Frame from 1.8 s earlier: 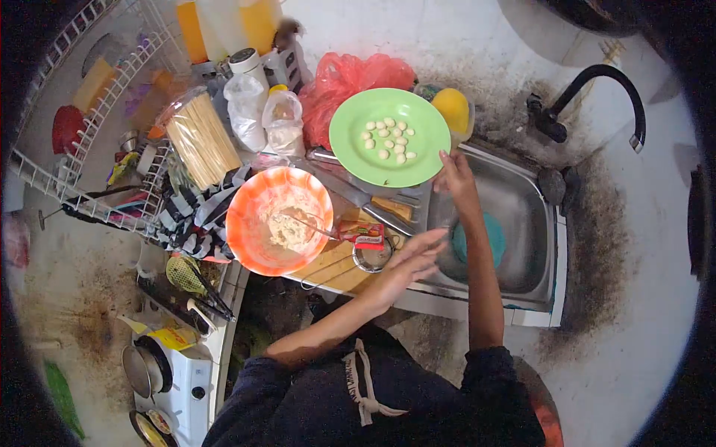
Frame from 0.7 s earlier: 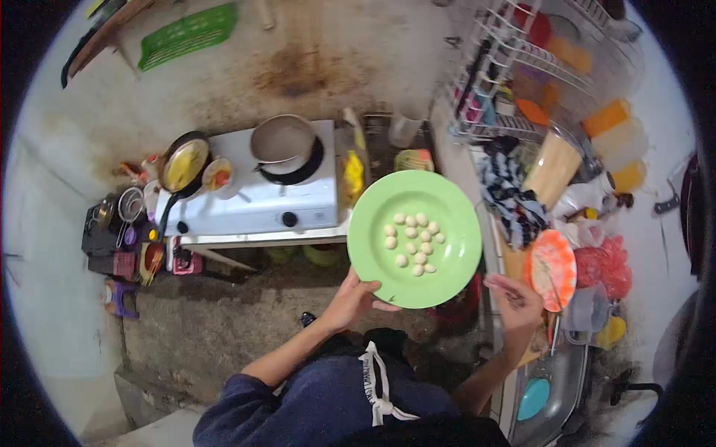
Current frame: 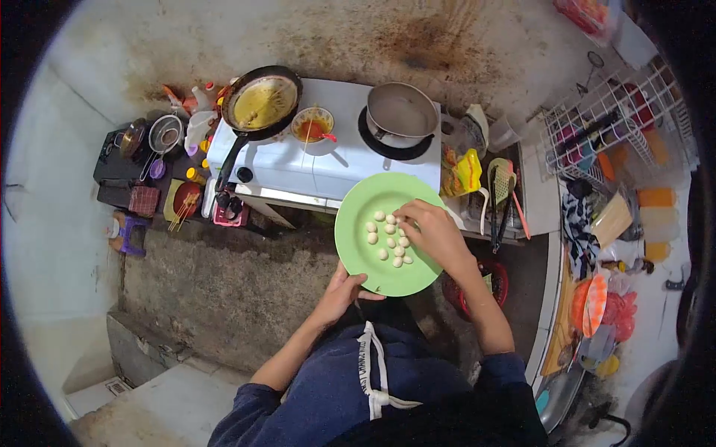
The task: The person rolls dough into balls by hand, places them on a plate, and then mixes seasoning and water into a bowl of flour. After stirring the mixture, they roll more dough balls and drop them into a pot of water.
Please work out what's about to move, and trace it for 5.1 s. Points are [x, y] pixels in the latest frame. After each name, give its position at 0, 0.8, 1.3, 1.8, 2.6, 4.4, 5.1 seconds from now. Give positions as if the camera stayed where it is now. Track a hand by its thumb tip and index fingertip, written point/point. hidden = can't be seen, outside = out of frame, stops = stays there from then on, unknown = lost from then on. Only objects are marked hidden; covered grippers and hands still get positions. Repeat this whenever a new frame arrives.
green plate: [393, 234] [340, 146] [362, 128] [355, 125] [335, 112] [348, 113] [322, 110]
dough ball: [399, 217] [421, 121] hidden hidden hidden hidden hidden
dough ball: [438, 201] [353, 132] [384, 108] [383, 107] hidden hidden hidden
dough ball: [443, 210] [358, 138] [369, 134] [381, 130] [360, 114] hidden hidden
dough ball: [431, 209] [346, 141] [370, 125] [366, 121] [342, 107] [360, 109] [392, 102]
dough ball: [404, 241] [350, 150] [373, 134] [367, 130] [345, 115] [359, 118] [336, 109]
dough ball: [390, 219] [330, 139] [357, 119] [353, 115] [330, 104] [346, 104] [317, 102]
dough ball: [379, 216] [320, 137] [346, 116] [342, 112] [319, 102] [334, 101] [307, 100]
dough ball: [389, 229] [334, 143] [358, 124] [352, 120] [331, 108] [346, 109] [318, 107]
dough ball: [390, 242] [339, 154] [361, 136] [354, 131] [333, 119] [346, 119] [320, 115]
dough ball: [399, 251] [349, 159] [371, 142] [364, 137] [343, 123] [355, 125] [329, 119]
dough ball: [408, 259] [360, 163] [381, 148] [373, 143] [353, 129] [364, 130] [339, 123]
left hand: [364, 274]/[358, 244] [324, 184]/[312, 171] [340, 161]/[333, 147] [329, 153]/[327, 141] [312, 144]/[309, 130] [323, 142]/[321, 128] [302, 140]/[298, 127]
right hand: [404, 222]/[400, 216] [425, 122]/[427, 118] [392, 125]/[387, 113] [386, 111]/[382, 104] [390, 100]/[389, 95] [368, 118]/[361, 109] [399, 106]/[397, 102]

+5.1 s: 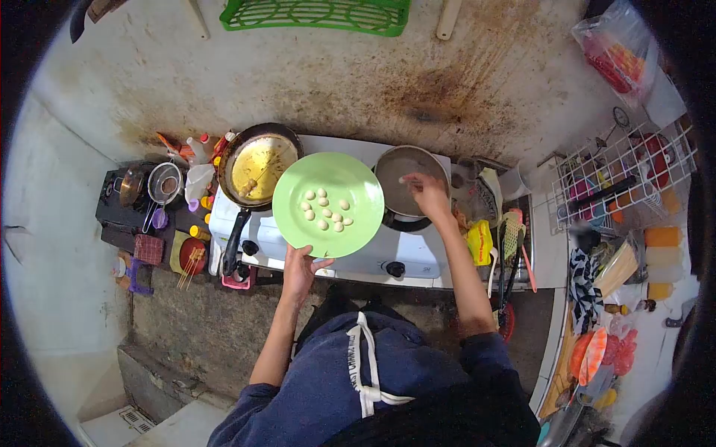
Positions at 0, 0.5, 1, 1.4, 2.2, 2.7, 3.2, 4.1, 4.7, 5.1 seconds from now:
green plate: [328, 206] [347, 206] [333, 203] [328, 204] [345, 206] [332, 203] [333, 207] [334, 213] [348, 216] [321, 208]
dough ball: [343, 205] [361, 204] [424, 183] hidden hidden hidden hidden hidden hidden hidden
dough ball: [321, 192] [343, 191] [327, 189] [321, 191] [351, 191] [405, 172] hidden hidden hidden hidden
dough ball: [310, 194] [330, 192] [313, 191] [308, 193] [327, 193] [315, 191] [334, 193] hidden hidden hidden
dough ball: [323, 202] [343, 201] [328, 199] [323, 200] [343, 206] [329, 203] [329, 207] [329, 213] [361, 201] [427, 198]
dough ball: [327, 212] [346, 213] [331, 210] [326, 212] [344, 214] [332, 210] [332, 213] [332, 220] [347, 225] [320, 216]
dough ball: [337, 217] [356, 220] [341, 215] [336, 216] [354, 219] [342, 215] [342, 219] [342, 226] [357, 231] [330, 221]
dough ball: [348, 221] [366, 225] [352, 220] [347, 220] [365, 226] [352, 220] [352, 224] [353, 231] [367, 237] [340, 225]
left hand: [309, 246]/[303, 224] [323, 246]/[320, 225] [312, 245]/[307, 223] [306, 245]/[301, 223] [321, 246]/[319, 224] [311, 243]/[306, 222] unknown
right hand: [410, 186]/[409, 179] [369, 214]/[362, 205] [425, 184]/[425, 179] [426, 180]/[427, 176] [359, 194]/[357, 188] [418, 158]/[418, 152] [347, 204]/[343, 193] [383, 182]/[380, 172] [367, 206]/[364, 197] [433, 201]/[429, 189]

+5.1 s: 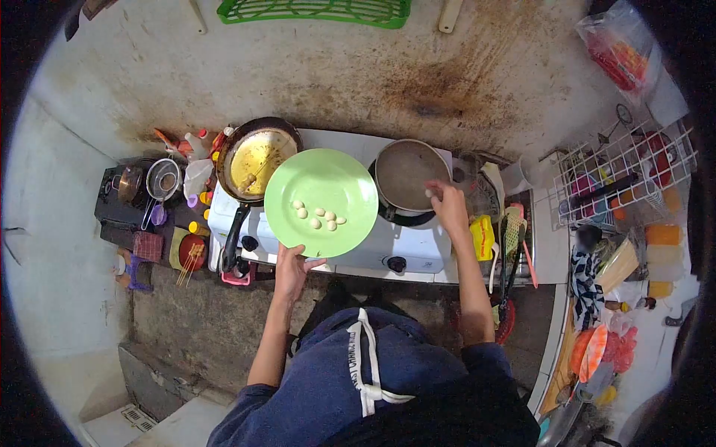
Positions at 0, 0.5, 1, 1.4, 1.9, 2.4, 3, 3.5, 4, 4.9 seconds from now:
green plate: [321, 202] [346, 204] [353, 211] [312, 204] [331, 202] [346, 208] [324, 207] [332, 208] [348, 209] [315, 204]
dough ball: [320, 211] [345, 213] [356, 212] [424, 193] hidden hidden hidden hidden hidden hidden
dough ball: [330, 216] [355, 219] [334, 219] [318, 219] [336, 218] [345, 223] [437, 189] [429, 181] hidden hidden
dough ball: [340, 220] [337, 221] [334, 221] [331, 221] [350, 222] [347, 223] [342, 226] [350, 225] [364, 228] [440, 187]
left hand: [301, 247]/[295, 224] [321, 246]/[317, 224] [328, 252]/[324, 229] [294, 248]/[288, 227] [308, 245]/[303, 224] [321, 249]/[319, 228] [303, 248]/[299, 227] [309, 248]/[305, 226] [322, 249]/[319, 226] [294, 247]/[290, 226]
right hand: [435, 195]/[431, 183] [366, 214]/[362, 204] [361, 214]/[357, 207] [425, 192]/[424, 187] [378, 210]/[375, 201] [353, 229]/[343, 222] [433, 193]/[435, 185] [428, 184]/[427, 179] [368, 236]/[362, 225] [439, 191]/[437, 180]

